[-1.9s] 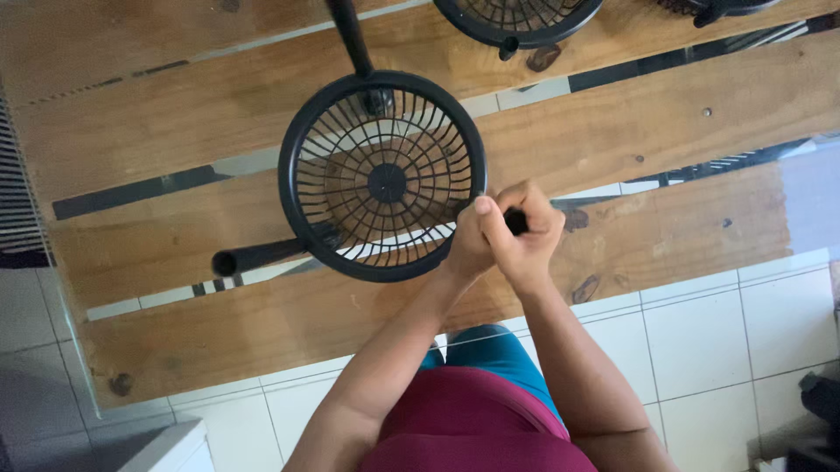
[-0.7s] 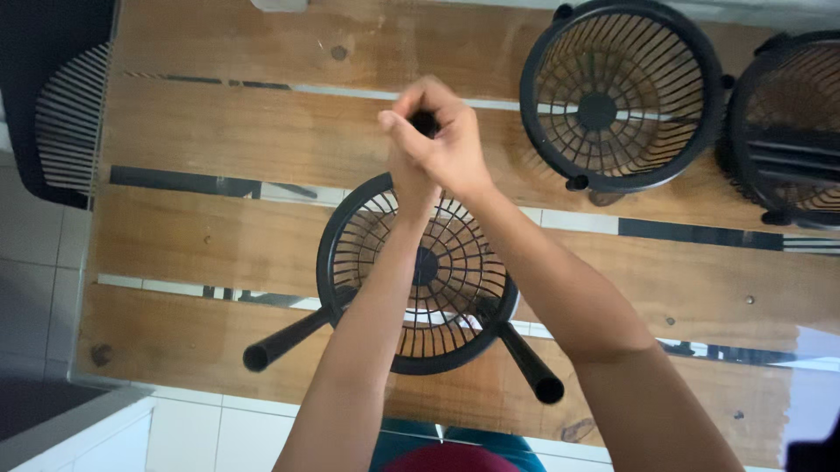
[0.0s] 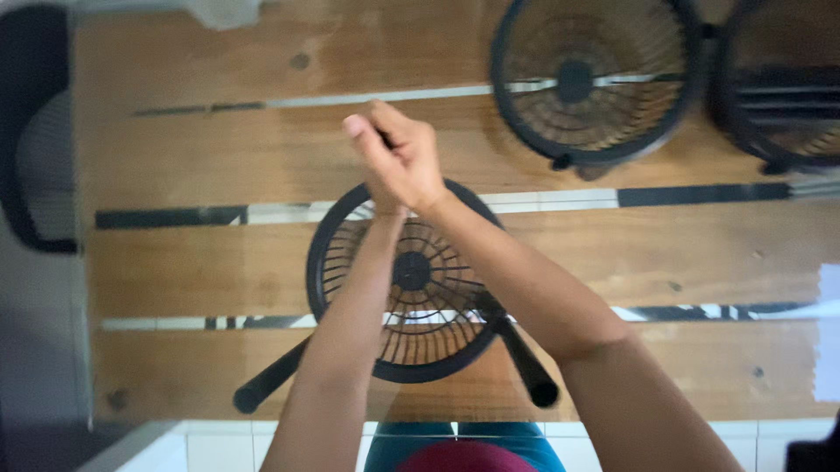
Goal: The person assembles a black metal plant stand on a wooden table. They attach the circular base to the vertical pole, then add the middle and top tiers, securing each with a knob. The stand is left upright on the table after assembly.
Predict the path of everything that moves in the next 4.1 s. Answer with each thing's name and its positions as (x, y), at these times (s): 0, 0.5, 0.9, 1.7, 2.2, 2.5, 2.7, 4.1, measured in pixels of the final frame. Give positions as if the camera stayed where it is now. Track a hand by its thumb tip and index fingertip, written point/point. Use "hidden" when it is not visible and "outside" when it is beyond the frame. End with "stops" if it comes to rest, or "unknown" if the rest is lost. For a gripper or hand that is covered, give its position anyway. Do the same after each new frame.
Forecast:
black round basket with three legs: (409, 277) (389, 270) stops
black round slatted basket: (593, 68) (593, 68) (593, 68) (590, 63) (646, 80) (682, 157) (674, 197) (314, 384)
left hand: (379, 132)/(393, 137) (411, 228)/(389, 218) (511, 113)/(461, 83) (497, 105)/(486, 97) (508, 73)/(491, 67) (492, 170)/(478, 98) (454, 347)/(451, 278) (308, 452)/(265, 386)
right hand: (350, 123)/(364, 133) (547, 201)/(542, 167) (636, 148)/(691, 97) (651, 122)/(705, 72) (618, 233)/(612, 177) (623, 265)/(627, 246) (609, 283)/(628, 281) (350, 457)/(348, 459)

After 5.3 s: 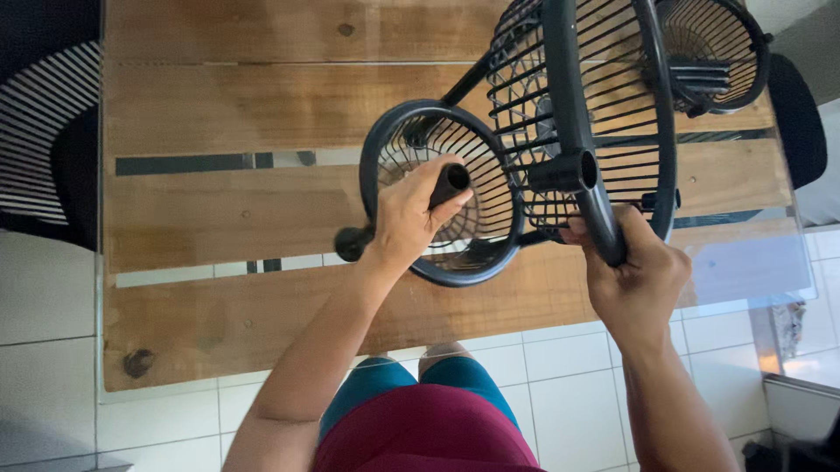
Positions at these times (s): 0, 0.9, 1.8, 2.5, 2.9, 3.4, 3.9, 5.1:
black round basket with three legs: (441, 197) (392, 206) (371, 197) (366, 179) (363, 178) (342, 137) (338, 170) (357, 179)
black round slatted basket: (580, 118) (558, 161) (546, 189) (536, 195) (540, 191) (519, 139) (504, 173) (542, 172)
left hand: (471, 192)/(456, 160) (537, 210)/(521, 180) (543, 236)/(533, 203) (539, 253)/(524, 233) (538, 265)/(533, 232) (521, 269)/(512, 244) (489, 276)/(489, 257) (628, 236)/(621, 160)
right hand: (587, 228)/(588, 221) (561, 239)/(561, 234) (578, 258)/(548, 216) (594, 180)/(525, 200) (560, 206)/(526, 206) (526, 255)/(514, 215) (506, 277)/(500, 257) (576, 206)/(562, 181)

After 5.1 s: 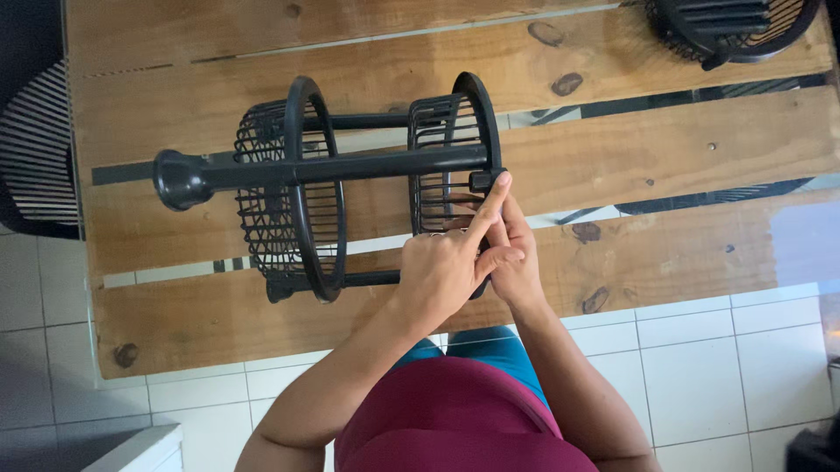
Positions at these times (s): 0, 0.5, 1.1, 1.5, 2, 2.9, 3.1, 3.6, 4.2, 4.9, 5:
black round basket with three legs: (295, 190) (298, 195) (295, 192) (293, 193) (300, 190) (292, 199) (291, 191) (296, 192) (256, 162) (290, 189) (291, 193)
black round slatted basket: (454, 177) (456, 186) (457, 189) (459, 184) (456, 184) (448, 186) (443, 183) (447, 176) (430, 139) (452, 184) (451, 188)
left hand: (527, 254)/(504, 171) (485, 230)/(461, 159) (454, 184)/(453, 144) (447, 199)/(443, 159) (449, 210)/(449, 170) (456, 233)/(423, 203) (459, 237)/(427, 210) (466, 237)/(436, 206) (442, 269)/(423, 246) (442, 288)/(438, 270) (440, 294)/(435, 277)
right hand: (492, 214)/(482, 183) (492, 214)/(477, 190) (495, 212)/(479, 189) (502, 214)/(484, 192) (497, 215)/(481, 195) (518, 138)/(447, 166) (504, 142)/(449, 176) (495, 155)/(453, 164) (465, 245)/(450, 222) (490, 220)/(472, 185) (481, 198)/(462, 176)

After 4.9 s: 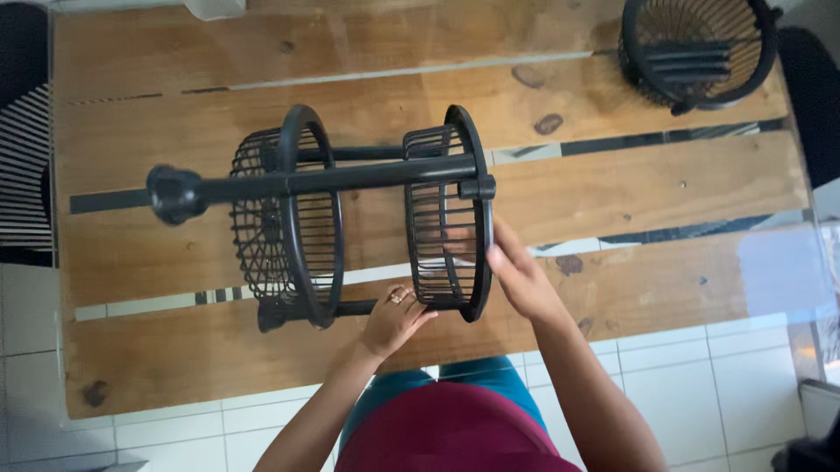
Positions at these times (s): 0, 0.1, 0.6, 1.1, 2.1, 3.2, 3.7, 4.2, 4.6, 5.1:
black round basket with three legs: (290, 218) (292, 222) (278, 227) (283, 228) (299, 223) (292, 209) (290, 195) (292, 182) (290, 187) (281, 174)
black round slatted basket: (448, 215) (447, 219) (434, 211) (441, 216) (451, 220) (447, 202) (436, 195) (431, 176) (438, 179) (437, 161)
left hand: (435, 316)/(431, 298) (433, 322)/(429, 305) (497, 270)/(476, 203) (464, 253)/(438, 190) (441, 218)/(440, 179) (450, 234)/(428, 202) (445, 262)/(407, 241) (457, 227)/(413, 213) (463, 206)/(417, 187) (461, 222)/(425, 198)
right hand: (488, 251)/(469, 217) (480, 231)/(460, 209) (467, 231)/(453, 218) (475, 229)/(455, 217) (489, 236)/(468, 225) (502, 224)/(481, 207) (495, 165)/(436, 154) (478, 120)/(452, 128) (471, 104)/(451, 104) (465, 126)/(456, 103)

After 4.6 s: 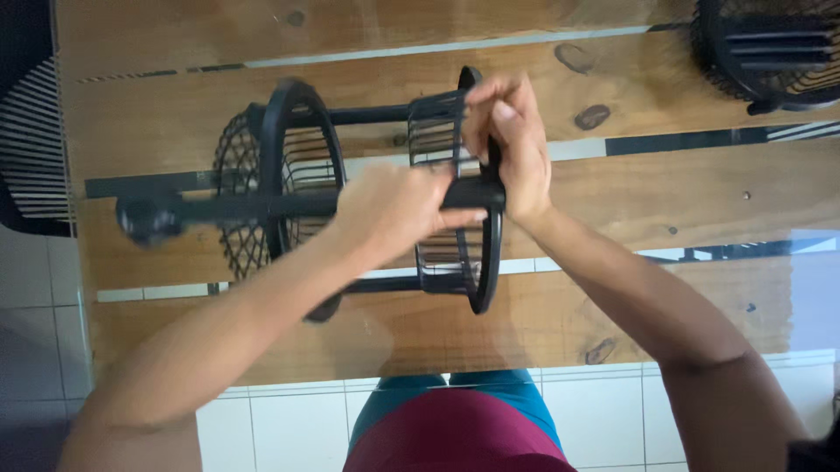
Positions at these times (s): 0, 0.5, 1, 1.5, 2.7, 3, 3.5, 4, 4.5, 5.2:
black round basket with three legs: (281, 197) (273, 179) (260, 201) (275, 235) (288, 227) (280, 225) (261, 174) (281, 209) (283, 252) (303, 223)
black round slatted basket: (455, 191) (456, 174) (442, 203) (444, 228) (455, 252) (450, 226) (449, 174) (451, 207) (450, 244) (466, 228)
left hand: (483, 224)/(431, 195) (480, 239)/(440, 210) (438, 311)/(416, 288) (415, 197)/(384, 147) (453, 269)/(416, 232) (448, 241)/(398, 210) (447, 278)/(410, 251) (433, 271)/(409, 260) (442, 214)/(404, 196) (461, 243)/(412, 218)
right hand: (503, 104)/(478, 101) (493, 130)/(485, 96) (458, 277)/(463, 229) (464, 317)/(460, 286) (513, 166)/(492, 157) (506, 119)/(523, 96) (469, 192)/(478, 154) (452, 287)/(466, 249) (523, 301)/(510, 248) (541, 129)/(480, 104)

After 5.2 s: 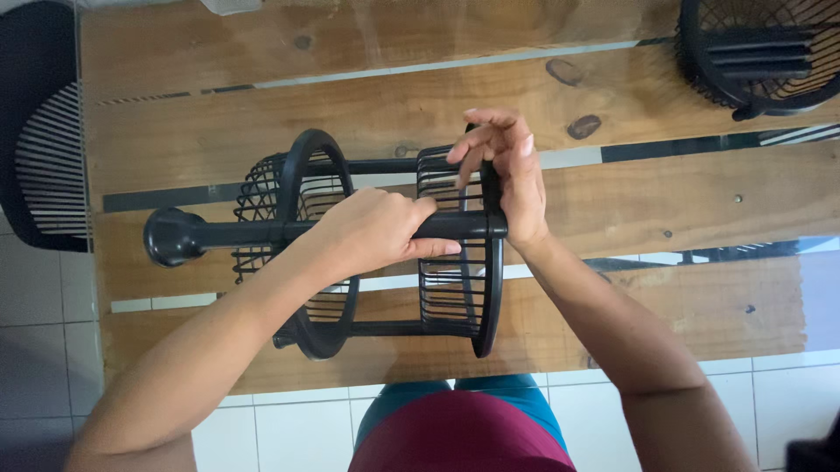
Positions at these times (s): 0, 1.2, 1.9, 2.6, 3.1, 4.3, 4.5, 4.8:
black round basket with three legs: (298, 239) (331, 210) (404, 175) (419, 172) stops
black round slatted basket: (459, 240) (448, 164) (424, 126) (414, 130) (421, 152) stops
bunch of black tubes: (759, 62) (759, 62) (759, 62) (759, 62) (759, 62) (749, 47) (752, 46) (829, 18)
left hand: (457, 254)/(409, 230) (398, 182)/(363, 158) (280, 159)/(302, 165) (285, 180)/(283, 162) (479, 331)/(478, 329) (689, 70)/(689, 58) (696, 59)/(696, 51) (761, 44)/(778, 14)
right hand: (531, 140)/(472, 117) (480, 282)/(491, 234) (424, 287)/(411, 259) (408, 304)/(406, 270) (615, 312)/(634, 286) (771, 70)/(769, 50) (776, 69)/(773, 47) outside

